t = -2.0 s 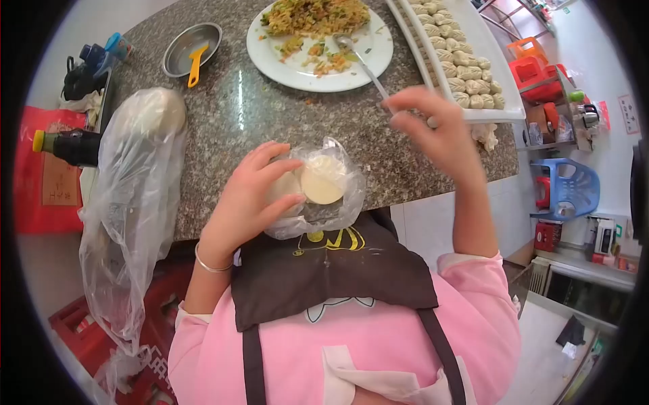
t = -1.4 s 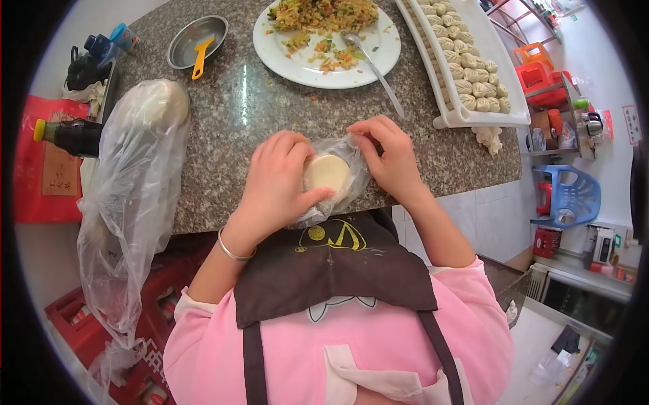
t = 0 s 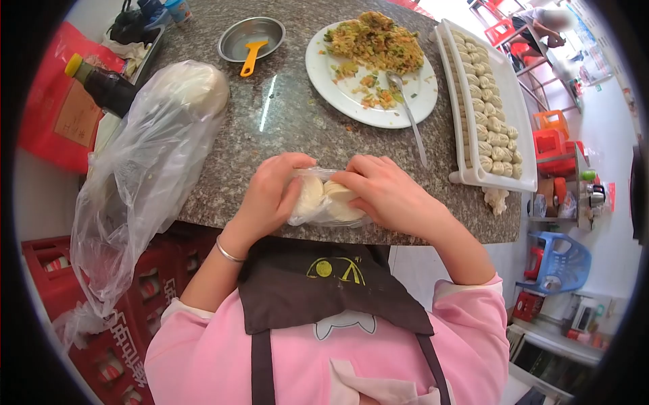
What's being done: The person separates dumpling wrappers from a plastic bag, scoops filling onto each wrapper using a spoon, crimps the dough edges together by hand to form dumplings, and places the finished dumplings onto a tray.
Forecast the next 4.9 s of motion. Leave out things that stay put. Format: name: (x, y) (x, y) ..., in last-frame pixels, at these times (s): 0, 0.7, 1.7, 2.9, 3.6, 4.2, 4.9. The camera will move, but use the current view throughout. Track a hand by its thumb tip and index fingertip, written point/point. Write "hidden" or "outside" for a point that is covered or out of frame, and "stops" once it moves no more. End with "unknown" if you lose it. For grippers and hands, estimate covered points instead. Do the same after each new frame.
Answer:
stack of round dumpling wrappers: (342, 197) (338, 182) (366, 183) (339, 139) (331, 105) (325, 84) (271, 58)
small clear plastic bag of wrappers: (324, 202) (329, 180) (335, 188) stops
left hand: (296, 180)/(309, 162) (318, 200)/(309, 165) (342, 211)/(360, 137) (337, 137)/(337, 123) (341, 115)/(339, 98) (319, 95)/(323, 87) (271, 63)/(284, 54)
right hand: (356, 203)/(339, 181) (362, 178)/(342, 170) (364, 187)/(380, 144) (354, 122)/(348, 113) (339, 83)/(340, 78) (330, 77)/(331, 71) (295, 23)/(292, 8)

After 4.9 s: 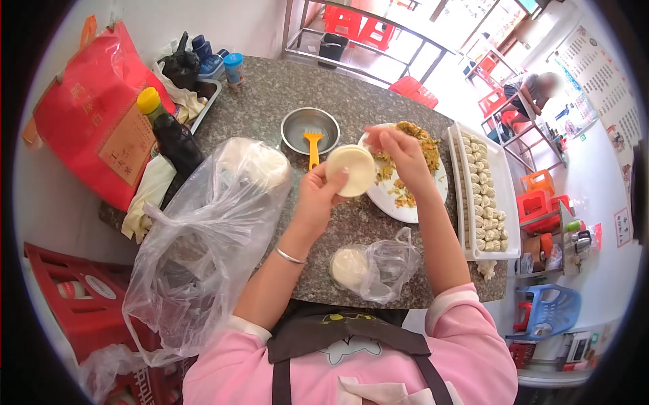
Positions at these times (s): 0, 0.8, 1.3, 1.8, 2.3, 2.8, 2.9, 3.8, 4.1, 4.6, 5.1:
orange pastry brush: (313, 148) (356, 151) (355, 114) (332, 144) stops
stack of round dumpling wrappers: (351, 170) (313, 157) (324, 158) (369, 207) (407, 275) (408, 282) (409, 282) (404, 280) (403, 280) (411, 283) (411, 283)
left hand: (349, 174)/(355, 164) (304, 157)/(312, 150) (313, 158)/(323, 151) (369, 202)/(370, 187) (390, 270)/(391, 256) (393, 275)/(399, 265) (394, 277)/(402, 266) (392, 277)/(395, 268) (392, 277)/(394, 270) (398, 274)/(392, 273) (407, 274)/(408, 270)
right hand: (373, 146)/(367, 127) (376, 162)/(366, 152) (386, 98)/(372, 99) (414, 200)/(408, 177) (415, 264)/(415, 258) (406, 276)/(412, 272) (406, 273)/(413, 272) (405, 273)/(409, 271) (400, 277)/(406, 271) (419, 271)/(426, 268) (415, 277)/(414, 271)

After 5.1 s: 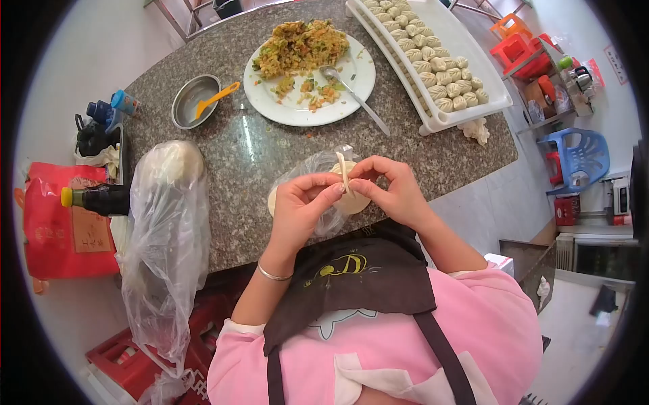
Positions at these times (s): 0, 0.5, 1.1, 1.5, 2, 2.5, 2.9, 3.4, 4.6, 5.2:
dumpling wrapper / dumpling: (343, 173) (343, 173) (341, 178) (335, 173) (335, 172) (338, 177) (339, 177) (339, 173) (348, 178) (282, 170)
left hand: (339, 187)/(343, 180) (338, 190)/(343, 183) (337, 195)/(339, 190) (336, 191)/(340, 190) (338, 192)/(340, 188) (340, 195)/(341, 191) (337, 191)/(339, 190) (337, 189)/(340, 184) (304, 179)/(316, 175) (258, 166)/(271, 152)
right hand: (354, 186)/(354, 177) (353, 188)/(353, 179) (355, 190)/(351, 182) (350, 190)/(349, 181) (351, 192)/(348, 181) (354, 192)/(348, 179) (352, 187)/(346, 170) (350, 187)/(345, 165) (383, 166)/(358, 150) (359, 154)/(357, 136)

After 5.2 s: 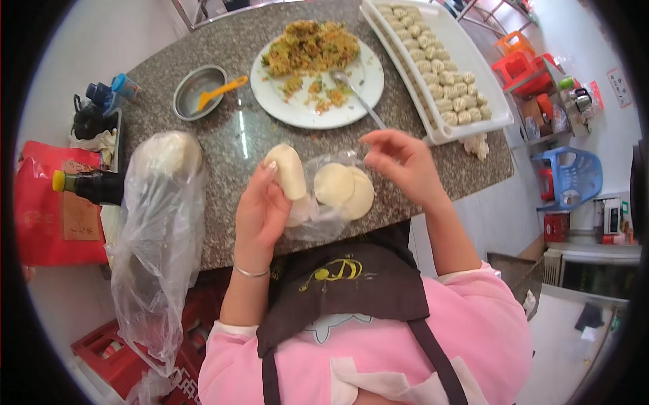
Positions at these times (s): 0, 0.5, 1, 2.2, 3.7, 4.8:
metal spoon: (360, 99) (347, 66) (342, 72) (310, 129) (316, 79) (316, 79)
dumpling wrapper / dumpling: (287, 171) (267, 154) (284, 149) (278, 134) (297, 89) (306, 96)
left hand: (263, 165)/(277, 152) (253, 155)/(258, 142) (265, 145)/(281, 137) (256, 128)/(277, 122) (294, 99)/(293, 91) (305, 104)/(299, 96)
right hand: (366, 161)/(365, 143) (365, 87)/(359, 75) (364, 92)/(356, 83) (345, 155)/(334, 136) (311, 87)/(311, 86) (318, 92)/(318, 89)

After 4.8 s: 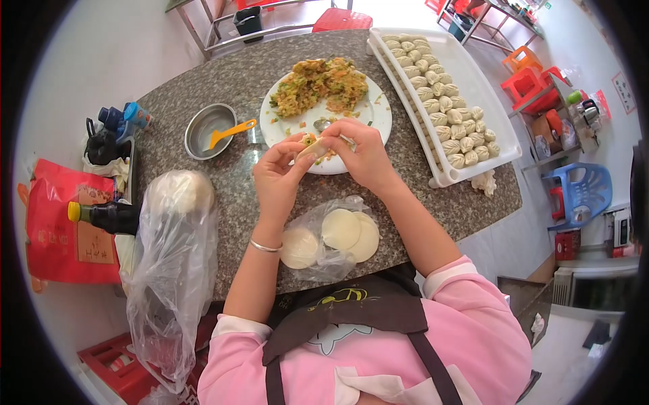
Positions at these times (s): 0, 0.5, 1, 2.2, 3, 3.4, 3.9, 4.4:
dumpling wrapper / dumpling: (313, 147) (314, 152) (313, 153) (321, 154) (315, 160) (316, 160) (319, 156) hidden
left hand: (312, 155)/(306, 146) (311, 155)/(306, 148) (310, 154)/(308, 145) (309, 153)/(309, 145) (307, 154)/(309, 148) (307, 153)/(314, 145) (297, 150)/(317, 139) (344, 195)/(347, 167)
right hand: (325, 143)/(325, 139) (322, 147)/(324, 143) (323, 148)/(323, 144) (323, 145)/(326, 143) (318, 149)/(319, 146) (319, 147)/(324, 147) (324, 159)/(320, 128) (468, 83)/(468, 83)

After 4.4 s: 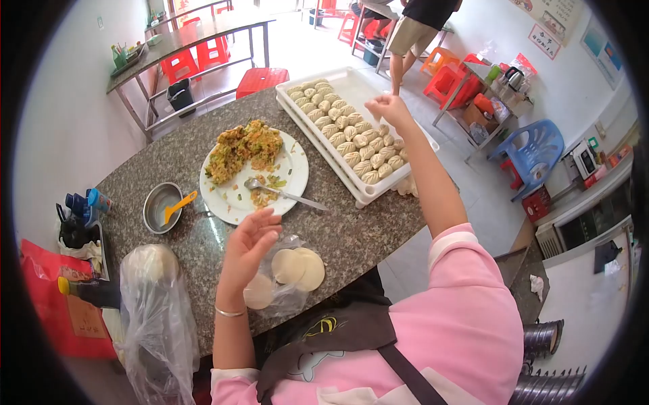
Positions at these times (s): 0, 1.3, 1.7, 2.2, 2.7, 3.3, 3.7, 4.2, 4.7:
metal spoon: (284, 193) (284, 193) (265, 188) (260, 190) (248, 231) (261, 221) (261, 214) (261, 205) hidden
dumpling wrapper / dumpling: (288, 266) (263, 265) (236, 261) (240, 253) (239, 230) (241, 234) (236, 207) (238, 199) (241, 204)
left hand: (273, 233)/(271, 211) (263, 266)/(257, 257) (226, 261)/(229, 251) (228, 256)/(233, 243) (218, 232)/(232, 222) (220, 235)/(233, 226) (236, 221)/(228, 196) (233, 213)/(229, 199) (234, 214)/(233, 206)
right hand: (366, 106)/(368, 106) (286, 224)/(282, 207) (285, 194)/(277, 182) (287, 191)/(281, 185) (286, 240)/(272, 231) (292, 236)/(282, 224) (256, 208)/(250, 195) (244, 192)/(242, 190) (246, 198)/(248, 196)

